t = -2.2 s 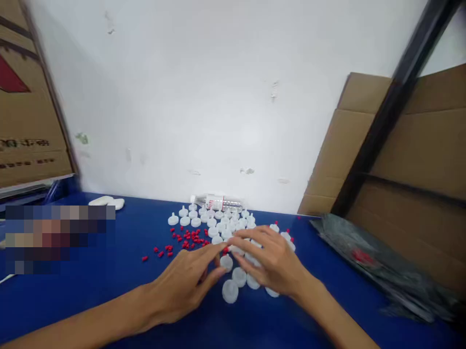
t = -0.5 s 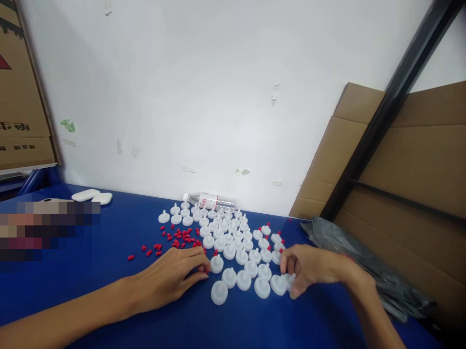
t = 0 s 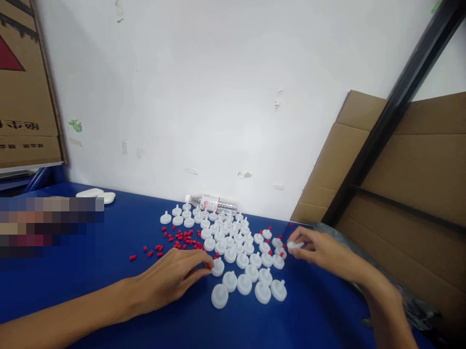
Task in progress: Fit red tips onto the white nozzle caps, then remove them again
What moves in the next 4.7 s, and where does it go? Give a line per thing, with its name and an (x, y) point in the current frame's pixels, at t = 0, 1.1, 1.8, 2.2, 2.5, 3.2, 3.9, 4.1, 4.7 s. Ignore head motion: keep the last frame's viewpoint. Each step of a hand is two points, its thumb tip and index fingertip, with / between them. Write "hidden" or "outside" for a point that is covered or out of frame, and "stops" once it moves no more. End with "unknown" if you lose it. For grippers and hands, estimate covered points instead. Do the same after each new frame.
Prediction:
white nozzle cap: (295, 246) (225, 263) (221, 269) (220, 270) (219, 271) (282, 250) (290, 276) stops
white nozzle cap: (279, 290) (279, 290) (279, 290) (279, 290) (279, 290) (279, 290) (279, 290) (278, 293) (281, 259)
small red tip: (210, 266) (213, 262) (208, 265) (234, 256) (249, 251) (281, 241) hidden hidden hidden
left hand: (208, 271)/(214, 271) (206, 268)/(219, 264) (207, 267)/(203, 282) (208, 266)/(197, 287) (208, 267)/(198, 287) (203, 262)/(210, 267) (199, 258)/(206, 255) (198, 257)/(203, 255) (201, 257)/(203, 262)
right hand: (292, 249)/(291, 247) (220, 277)/(217, 252) (216, 285)/(215, 255) (213, 287)/(213, 257) (212, 286)/(212, 258) (280, 245)/(283, 246) (296, 305)/(281, 280) (288, 314)/(275, 284) (284, 268)/(281, 261)

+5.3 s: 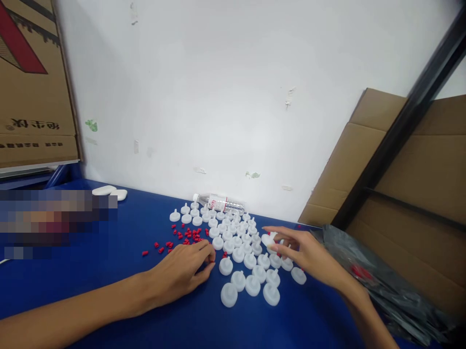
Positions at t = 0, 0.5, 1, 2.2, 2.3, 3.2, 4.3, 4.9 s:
white nozzle cap: (268, 239) (261, 235) (239, 258) (242, 252) (269, 232) (293, 280) hidden hidden
white nozzle cap: (271, 294) (271, 294) (271, 294) (271, 294) (271, 294) (271, 294) (248, 265) (232, 266)
small red tip: (219, 254) (225, 255) (226, 258) (231, 250) (257, 231) (295, 271) hidden hidden
left hand: (208, 264)/(212, 266) (216, 261)/(228, 259) (217, 264)/(228, 258) (219, 255)/(221, 264) (215, 251)/(218, 255) (211, 254)/(213, 258) (216, 264)/(222, 265) (217, 262)/(228, 259)
right hand: (270, 245)/(264, 231) (263, 243)/(258, 229) (237, 271)/(230, 248) (248, 257)/(234, 240) (270, 244)/(259, 230) (295, 280)/(289, 271) (249, 275)/(245, 256) (231, 274)/(225, 259)

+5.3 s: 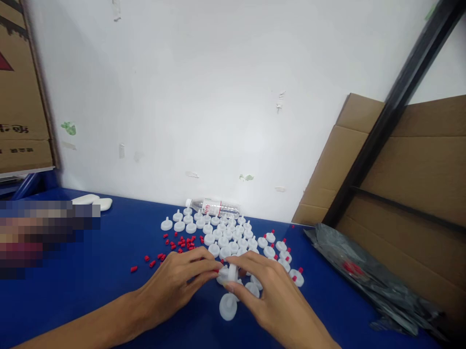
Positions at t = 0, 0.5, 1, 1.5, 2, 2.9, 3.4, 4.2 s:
white nozzle cap: (232, 273) (225, 277) (269, 276) (286, 320) stops
white nozzle cap: (272, 284) (272, 284) (272, 284) (272, 284) (272, 283) (231, 271) (228, 271) (254, 263)
small red tip: (219, 270) (214, 273) (258, 272) (287, 305) hidden hidden hidden hidden
small red tip: hidden hidden hidden hidden (202, 256) (220, 266) (216, 268) (244, 264)
left hand: (214, 274)/(224, 269) (211, 272)/(213, 287) (205, 256)/(214, 252) (206, 263)/(210, 262) (209, 257)/(209, 263) (213, 270)/(222, 270) (213, 270)/(220, 264) (208, 266)/(215, 265)
right hand: (230, 285)/(223, 262) (225, 290)/(217, 264) (267, 279)/(261, 273) (290, 312)/(282, 312) (276, 283)/(274, 278) (230, 280)/(225, 265) (226, 281)/(219, 257) (251, 266)/(246, 261)

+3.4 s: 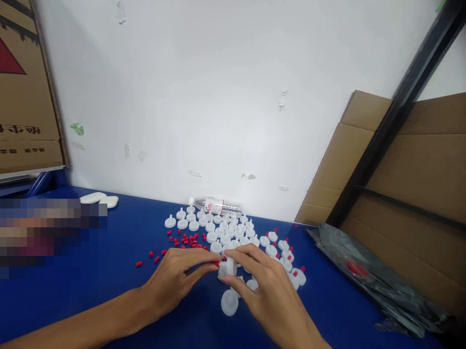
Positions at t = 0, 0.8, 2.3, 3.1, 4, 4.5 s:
white nozzle cap: (229, 267) (255, 260) hidden hidden hidden hidden
white nozzle cap: hidden hidden (264, 258) (233, 269) (228, 267) (225, 268)
small red tip: (218, 264) (246, 260) hidden hidden hidden hidden
left hand: (215, 266)/(222, 259) (210, 262)/(217, 261) (209, 262)/(214, 263) (215, 267)/(221, 265) (214, 269)/(223, 265) (210, 264)/(212, 280)
right hand: (227, 277)/(221, 253) (252, 262)/(247, 257) (256, 263)/(259, 254) (231, 281)/(225, 243) (228, 279)/(223, 239) (223, 276)/(214, 244)

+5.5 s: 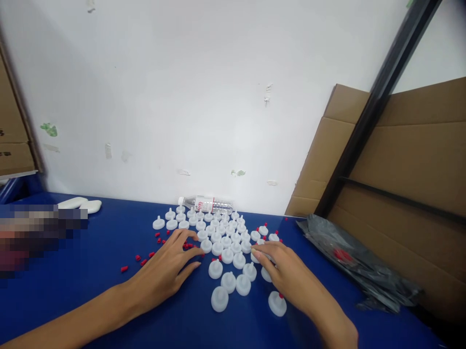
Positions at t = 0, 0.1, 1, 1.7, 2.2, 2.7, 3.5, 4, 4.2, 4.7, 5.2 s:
white nozzle cap: (250, 271) (250, 271) (250, 271) (248, 272) (253, 258) (256, 266) (218, 273) (215, 269) (213, 266) (209, 269) (209, 269)
small red tip: hidden hidden hidden hidden hidden (205, 266) (210, 269) (203, 265) (201, 267) (199, 269) (219, 263)
left hand: (197, 260)/(208, 254) (196, 259)/(207, 257) (197, 268)/(213, 253) (199, 268)/(205, 271) (199, 267)/(204, 270) (202, 269)/(207, 271) (202, 273)/(214, 273) (202, 268)/(210, 263) (201, 267)/(205, 269) (198, 267)/(191, 287) (201, 266)/(192, 288)
right hand: (257, 253)/(249, 251) (256, 255)/(249, 254) (257, 282)/(250, 267) (256, 280)/(250, 268) (255, 274)/(252, 263) (257, 271)/(249, 253) (218, 286)/(210, 246) (213, 280)/(212, 241) (210, 277)/(207, 244) (207, 280)/(197, 249) (210, 279)/(191, 248)

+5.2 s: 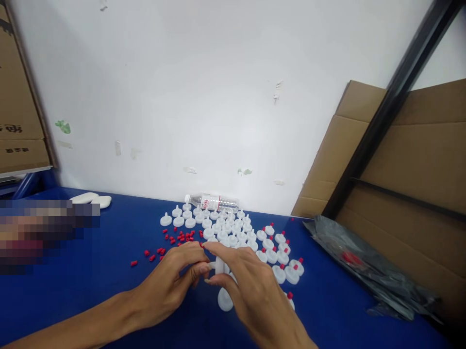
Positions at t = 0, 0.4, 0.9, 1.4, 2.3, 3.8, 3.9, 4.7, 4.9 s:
white nozzle cap: (218, 267) (252, 259) (264, 276) (260, 280) hidden hidden hidden hidden hidden
white nozzle cap: (248, 285) (248, 285) (248, 285) (248, 285) (248, 288) (247, 285) (247, 286) (227, 266) (227, 263)
small red tip: (227, 261) (241, 257) (263, 264) (263, 271) hidden hidden hidden hidden hidden
left hand: (209, 263)/(201, 285) (213, 264)/(220, 267) (207, 267)/(221, 263) (205, 268)/(208, 271) (207, 261)/(217, 259) (209, 263)/(221, 259) stops
right hand: (218, 276)/(201, 245) (250, 262)/(236, 258) (264, 263)/(263, 269) (259, 273)/(253, 262) (255, 299)/(249, 280) (251, 293)/(247, 278) (251, 291)/(249, 281) (226, 275)/(222, 253) (223, 275)/(217, 249)

